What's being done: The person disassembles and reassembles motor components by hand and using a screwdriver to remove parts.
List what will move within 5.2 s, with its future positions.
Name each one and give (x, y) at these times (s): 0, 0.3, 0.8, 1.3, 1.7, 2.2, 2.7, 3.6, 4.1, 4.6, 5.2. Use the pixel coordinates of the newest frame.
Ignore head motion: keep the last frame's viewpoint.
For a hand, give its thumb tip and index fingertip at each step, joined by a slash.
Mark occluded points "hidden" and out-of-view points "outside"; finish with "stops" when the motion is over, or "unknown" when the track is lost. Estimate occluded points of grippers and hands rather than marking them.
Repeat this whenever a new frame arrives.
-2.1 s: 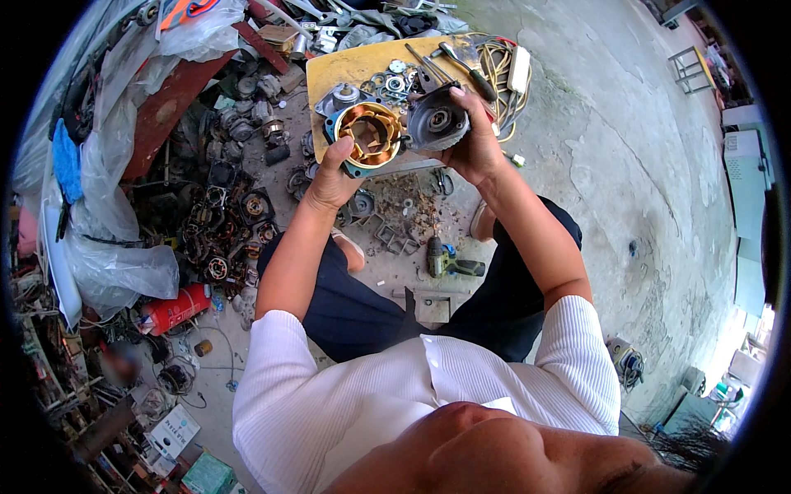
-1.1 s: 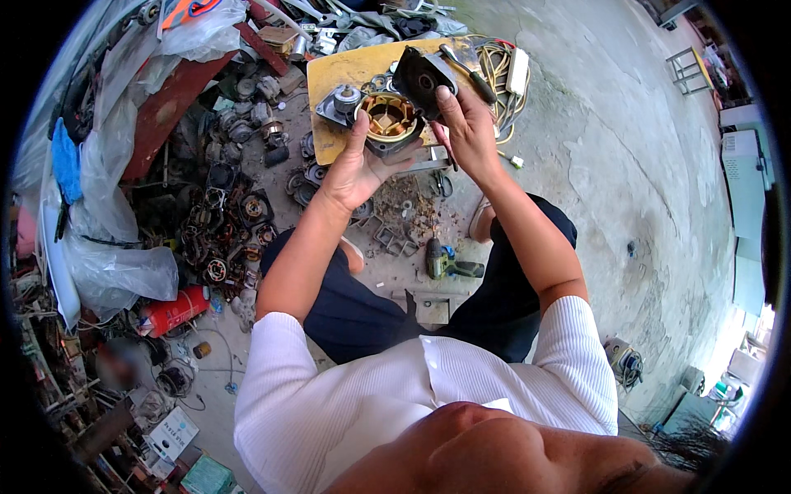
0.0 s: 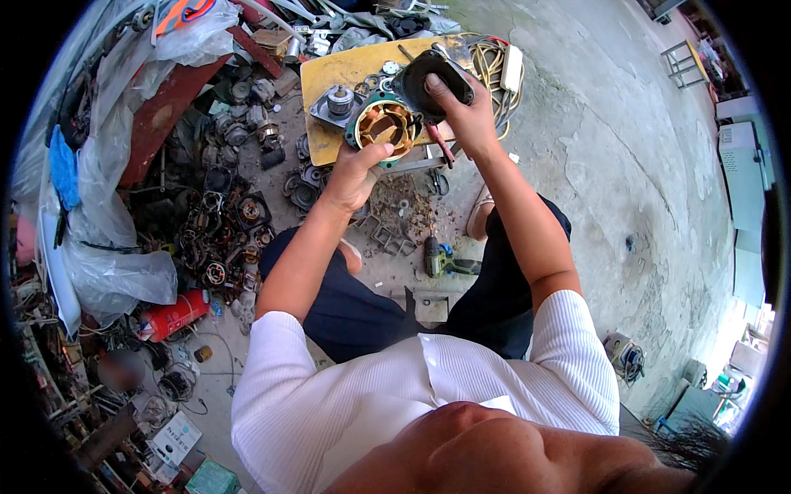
motor stator with copper windings: (382, 128) (380, 140) (379, 142) (265, 149) (292, 287) (225, 255) (213, 254) stops
gray metal motor end cover: (434, 84) (429, 92) (457, 76) (481, 58) (507, 69) (531, 100) (517, 98) (413, 121) (358, 163) (326, 85) (310, 82)
black-handled flat screwdriver: (442, 93) (442, 93) (442, 93) (442, 93) (442, 93) (442, 93) (442, 93) (442, 93) (442, 93) (442, 93) (433, 78)
left hand: (389, 147)/(387, 113) (381, 158)/(392, 120) (376, 163)/(384, 114) (267, 164)/(264, 135) (283, 279)/(286, 272) (223, 264)/(239, 266) (316, 303)/(326, 310) (341, 155)/(347, 141) (324, 147)/(374, 137) (285, 76)/(346, 63) (259, 77)/(317, 54)
right hand: (429, 80)/(429, 73) (431, 80)/(419, 82) (461, 66)/(443, 72) (478, 58)/(469, 57) (505, 67)/(493, 61) (524, 97)/(516, 94) (515, 96)/(502, 93) (419, 130)/(425, 101) (381, 164)/(371, 160) (467, 55)/(466, 52) (443, 95)/(457, 90)

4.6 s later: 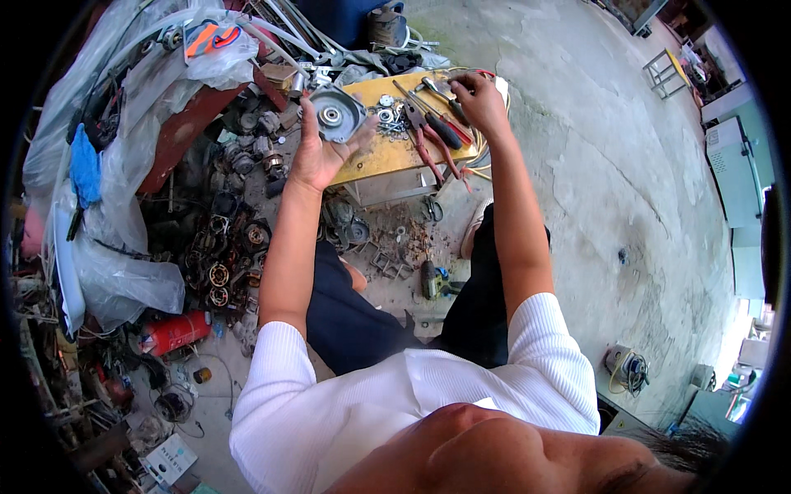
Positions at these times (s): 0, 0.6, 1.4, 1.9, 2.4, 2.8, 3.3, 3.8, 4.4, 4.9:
gray metal motor end cover: (332, 115) (319, 112) (308, 118) (304, 117) (309, 116) (307, 125) (300, 133) (308, 126) (303, 126) (299, 128)
black-handled flat screwdriver: (429, 117) (423, 109) (417, 112) (372, 133) (373, 136) (374, 145) (365, 158) (363, 159) (344, 157) (341, 162)
left hand: (300, 105)/(349, 96) (277, 104)/(325, 88) (274, 110)/(314, 90) (272, 107)/(308, 89) (284, 105)/(307, 89) (273, 108)/(309, 94) (271, 122)/(305, 101) (271, 105)/(310, 97) (272, 105)/(298, 99) (271, 104)/(291, 101)
right hand: (452, 88)/(451, 85) (433, 125)/(445, 120) (425, 105)/(419, 118) (395, 153)/(385, 128) (393, 156)/(383, 132) (395, 162)/(385, 147) (388, 171)/(367, 152) (380, 172)/(363, 156) (365, 182)/(351, 155) (358, 180)/(345, 154)

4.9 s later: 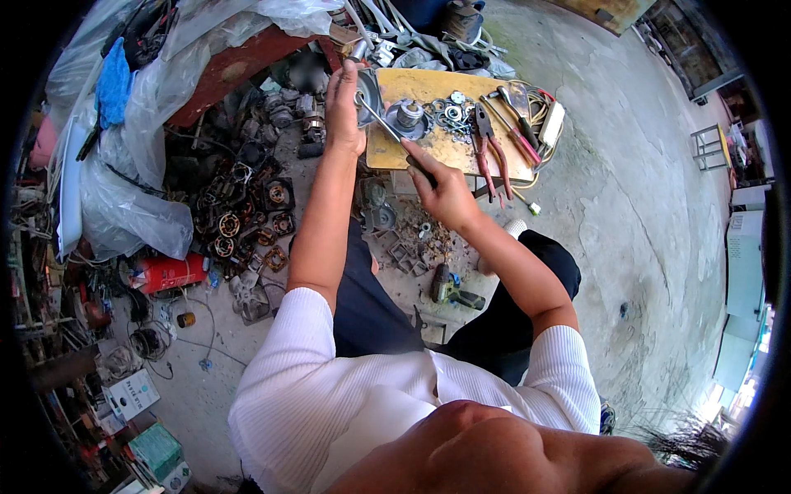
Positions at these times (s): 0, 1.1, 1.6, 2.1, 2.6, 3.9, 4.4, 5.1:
gray metal motor end cover: (365, 99) (366, 93) (367, 93) (403, 105) (454, 120) (439, 102) (433, 98) (439, 100)
black-handled flat screwdriver: (405, 149) (425, 150) (413, 139) (508, 125) (523, 140) (514, 146) (509, 145) (507, 144)
left hand: (343, 65)/(363, 68) (328, 67)/(370, 60) (328, 69)/(362, 66) (373, 66)/(422, 78) (434, 80)/(468, 100) (418, 65)/(451, 73) (407, 61)/(438, 67) (419, 64)/(449, 70)
right hand: (414, 172)/(408, 141) (438, 160)/(418, 141) (421, 163)/(414, 134) (519, 135)/(513, 121) (536, 152)/(533, 138) (539, 156)/(526, 146) (526, 157)/(518, 145) (523, 158)/(517, 145)

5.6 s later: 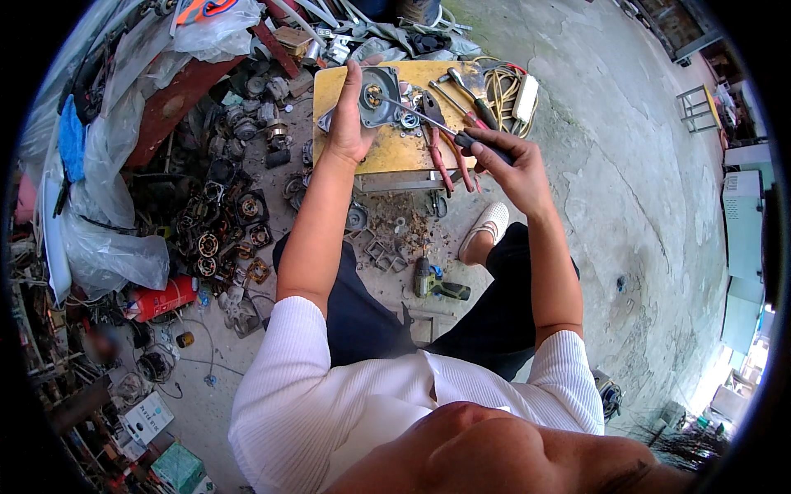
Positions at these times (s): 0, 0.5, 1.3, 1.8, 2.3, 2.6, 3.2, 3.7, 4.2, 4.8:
gray metal motor end cover: (376, 96) (381, 97) (382, 108) (386, 118) (414, 139) (409, 150) (348, 134) (310, 112) (316, 108) (323, 109)
black-handled flat screwdriver: (455, 135) (455, 135) (475, 123) (492, 125) (444, 138) (433, 138) (444, 100) (407, 126) (388, 162) (385, 163)
small greasy metal spring washer: hidden hidden hidden hidden hidden hidden (346, 135) (309, 114) (311, 108) (322, 110)
left hand: (347, 62)/(382, 61) (350, 63)/(387, 62) (349, 66)/(399, 77) (365, 77)/(406, 96) (400, 93)/(438, 110) (403, 105)/(433, 123) (329, 94)/(369, 109) (272, 91)/(323, 85) (280, 87)/(320, 77) (279, 96)/(332, 79)
right hand: (475, 148)/(467, 133) (477, 147)/(466, 137) (497, 133)/(486, 124) (511, 136)/(502, 126) (422, 152)/(425, 135) (415, 156)/(417, 141) (425, 114)/(432, 111) (420, 132)/(405, 116) (406, 171)/(386, 151) (400, 179)/(387, 157)

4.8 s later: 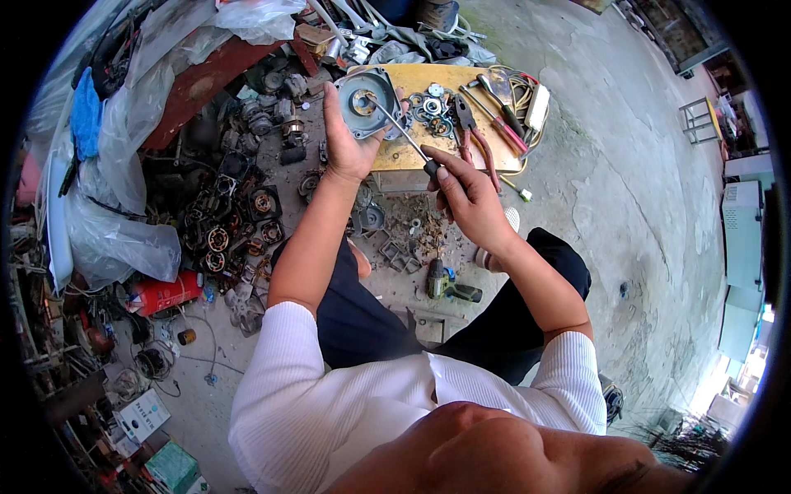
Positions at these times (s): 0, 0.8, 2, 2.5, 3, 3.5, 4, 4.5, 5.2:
gray metal motor end cover: (365, 103) (368, 107) (384, 129) (377, 118) (375, 119) (448, 195) (365, 63) (397, 68) (377, 78)
black-handled flat screwdriver: (425, 159) (447, 148) (447, 163) (440, 164) (443, 164) (554, 118) (538, 103) (536, 104) (531, 122)
small greasy metal spring washer: (363, 103) (366, 106) (376, 135) (371, 125) (371, 123) hidden hidden hidden (458, 127)
left hand: (323, 85)/(374, 74) (330, 79)/(384, 77) (376, 97)/(398, 102) (346, 83)/(397, 89) (341, 82)/(394, 89) (454, 212)/(468, 174) (332, 40)/(358, 47) (413, 82)/(400, 63) (456, 137)/(456, 121)
right hand: (440, 175)/(426, 153) (470, 166)/(451, 144) (475, 181)/(455, 163) (453, 181)/(439, 160) (461, 180)/(446, 159) (563, 131)/(552, 108) (538, 119)/(535, 96) (539, 120)/(535, 99) (519, 124)/(512, 123)

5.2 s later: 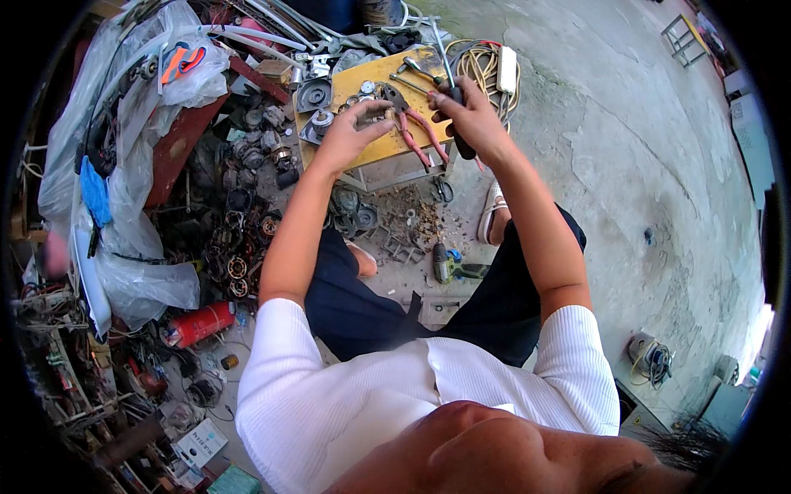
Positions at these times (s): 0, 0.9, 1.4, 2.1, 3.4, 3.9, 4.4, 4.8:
black-handled flat screwdriver: (451, 84) (406, 121) (420, 118) (414, 123) (422, 116) (408, 117) (402, 124) (404, 131)
small greasy metal spring washer: (389, 114) (393, 144) (395, 141) (395, 140) (398, 137) (375, 130) (341, 130) (341, 133)
left hand: (388, 124)/(388, 109) (388, 145)/(385, 135) (387, 143)/(387, 133) (390, 141)/(383, 136) (385, 138)/(383, 127) (376, 140)/(375, 120) (331, 139)/(345, 118) (331, 140)/(348, 120)
right hand: (436, 91)/(435, 92) (401, 149)/(404, 133) (410, 136)/(408, 131) (399, 143)/(406, 139) (406, 138)/(411, 132) (402, 130)/(397, 125) (434, 138)/(397, 117) (430, 145)/(397, 127)

